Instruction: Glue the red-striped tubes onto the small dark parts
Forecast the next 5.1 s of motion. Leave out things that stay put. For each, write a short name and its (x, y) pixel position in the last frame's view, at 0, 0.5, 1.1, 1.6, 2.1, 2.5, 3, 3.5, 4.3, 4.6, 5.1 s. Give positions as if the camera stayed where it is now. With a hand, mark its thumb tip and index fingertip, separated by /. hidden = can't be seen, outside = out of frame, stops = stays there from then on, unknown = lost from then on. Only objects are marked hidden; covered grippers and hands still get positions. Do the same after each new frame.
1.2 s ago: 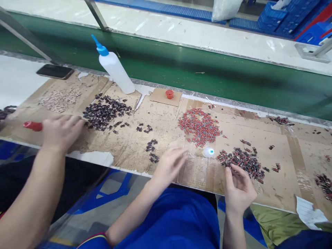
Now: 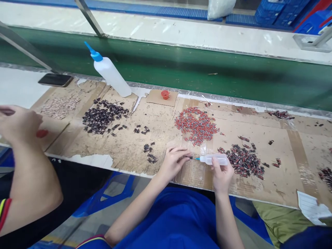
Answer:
small glue bottle with teal nozzle: (214, 160) (210, 159) (210, 159) (221, 160) (210, 155) (207, 155) stops
small dark part: (190, 158) (191, 157) (191, 158) (190, 157) (190, 158) (190, 158) (190, 158) (191, 164) (191, 166) (190, 168) (219, 163)
red-striped tube: hidden hidden hidden hidden hidden (194, 158) (201, 167) (195, 164) (193, 166) (192, 166) (221, 164)
left hand: (188, 158)/(192, 155) (189, 157)/(192, 156) (188, 157)/(191, 156) (189, 159)/(191, 155) (185, 138)/(189, 138) (191, 156)/(194, 159) (189, 161)/(191, 156) (188, 162)/(193, 162) (190, 168)/(193, 166) (189, 169)/(192, 167) (186, 161)/(189, 156)
right hand: (213, 156)/(213, 156) (208, 156)/(207, 158) (209, 157)/(208, 158) (216, 159)/(220, 158) (203, 159)/(222, 155) (192, 174)/(197, 168) (201, 171)/(199, 169) (196, 168)/(193, 168) (194, 168)/(191, 170) (193, 169)/(190, 171) (220, 169)/(219, 164)

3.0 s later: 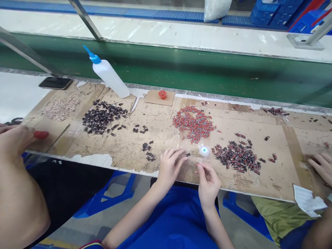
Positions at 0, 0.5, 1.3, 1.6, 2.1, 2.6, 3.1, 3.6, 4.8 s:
small glue bottle with teal nozzle: (204, 151) (204, 151) (204, 151) (204, 151) (204, 151) (205, 150) (217, 159) (211, 157) (209, 157)
small dark part: (187, 155) (188, 160) (188, 163) (187, 164) (215, 158) hidden hidden hidden hidden
red-striped tube: (198, 163) (192, 161) (191, 162) (189, 163) (218, 160) hidden hidden hidden hidden
left hand: (187, 157)/(188, 153) (186, 159)/(190, 159) (188, 164)/(191, 163) (187, 165)/(190, 164) (183, 157)/(186, 153) (154, 141)/(158, 143) (190, 159)/(192, 152) (188, 157)/(190, 151) (188, 157)/(190, 154)
right hand: (199, 166)/(196, 165) (193, 164)/(191, 164) (192, 164)/(189, 166) (190, 165)/(188, 167) (217, 164)/(216, 160) (201, 155)/(207, 151) (218, 158)/(216, 156) (212, 153)/(210, 155) (208, 153)/(206, 156)

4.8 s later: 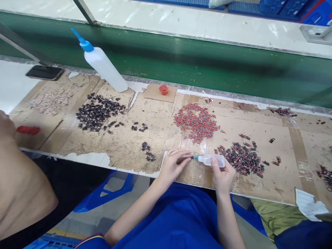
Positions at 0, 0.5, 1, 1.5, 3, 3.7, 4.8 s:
small glue bottle with teal nozzle: (212, 160) (214, 161) (221, 153) (214, 141) (216, 144) stops
small dark part: (192, 158) (192, 157) (191, 158) (191, 158) (193, 157) (195, 160) (217, 158)
red-striped tube: hidden hidden hidden (185, 140) (197, 157) (197, 158) (220, 159)
left hand: (190, 158)/(192, 156) (190, 158)/(192, 156) (186, 147)/(189, 145) (182, 139)/(185, 141) (191, 158)/(195, 155) (193, 159)/(197, 159) (165, 147)/(171, 144)
right hand: (212, 157)/(209, 158) (213, 156)/(211, 158) (211, 153)/(226, 153) (207, 141)/(216, 138) (198, 158)/(195, 156) (197, 160)/(194, 159) (220, 163)/(220, 160)

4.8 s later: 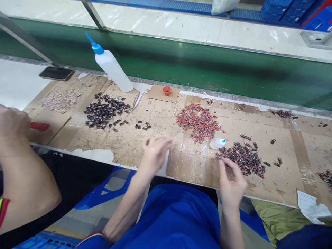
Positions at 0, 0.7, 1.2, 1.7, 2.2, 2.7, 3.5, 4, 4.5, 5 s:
small glue bottle with teal nozzle: (217, 143) (223, 149) (231, 163) (215, 161) (212, 160) (213, 161) (212, 160) (221, 151) (209, 147) (209, 147)
small dark part: hidden (185, 154) (191, 157) stops
left hand: (168, 145)/(173, 142) (182, 154)/(188, 154) (189, 160)/(193, 156) (189, 158)/(193, 155) (189, 158)/(193, 155) (189, 158)/(193, 155) (189, 158)/(192, 155) (190, 142)/(192, 139) (190, 139)/(191, 139) (188, 143)/(190, 146)
right hand: (221, 162)/(221, 159) (213, 148)/(222, 146) (226, 161)/(225, 157) (213, 157)/(210, 159) (210, 155)/(207, 161) (211, 156)/(208, 160) (211, 156)/(208, 159) (211, 152)/(225, 150) (212, 163)/(226, 159) (198, 162)/(197, 158)

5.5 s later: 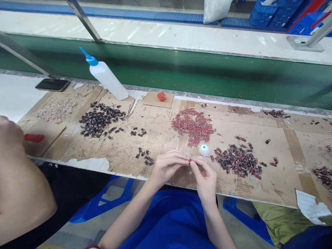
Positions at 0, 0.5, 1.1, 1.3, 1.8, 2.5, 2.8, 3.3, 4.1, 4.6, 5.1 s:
small dark part: (187, 161) (187, 161) (187, 161) (187, 161) (187, 161) (192, 167) (191, 171) (193, 169) (194, 169) (217, 161) hidden
red-striped tube: (190, 160) (188, 161) (187, 157) (200, 159) (198, 167) (195, 167) (193, 170) (194, 169) (195, 168) (219, 162) hidden
left hand: (187, 162)/(191, 165) (187, 161)/(190, 161) (182, 160)/(186, 153) (176, 152)/(182, 147) (186, 161)/(191, 161) (190, 166)/(194, 166) (192, 170)/(194, 170) (194, 172)/(195, 169) (192, 171)/(196, 170) (184, 164)/(187, 152) (151, 148)/(153, 151)
right hand: (191, 162)/(189, 159) (190, 162)/(186, 161) (190, 162)/(187, 162) (200, 162)/(198, 157) (198, 165)/(197, 168) (203, 172)/(193, 169) (202, 175)/(191, 170) (199, 175)/(191, 171) (196, 172)/(194, 169) (219, 166)/(220, 163) (201, 154)/(208, 148)

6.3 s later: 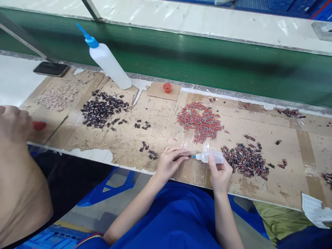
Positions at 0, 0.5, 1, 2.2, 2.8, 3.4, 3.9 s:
small glue bottle with teal nozzle: (210, 157) (210, 157) (209, 157) (212, 149) (207, 149) stops
small dark part: (189, 156) (189, 156) (189, 157) (189, 157) (189, 157) (192, 161) (192, 165)
red-striped tube: hidden hidden hidden (175, 140) (198, 167) (197, 162) (195, 164)
left hand: (189, 157)/(190, 153) (189, 157)/(189, 155) (189, 156)/(189, 156) (171, 139)/(178, 140) (195, 167)/(198, 168) (188, 159)/(193, 159) (190, 163)/(195, 164)
right hand: (208, 156)/(207, 157) (209, 155)/(207, 158) (207, 156)/(205, 157) (201, 150)/(213, 144) (196, 170)/(195, 169) (198, 165)/(194, 164) (195, 166)/(192, 168)

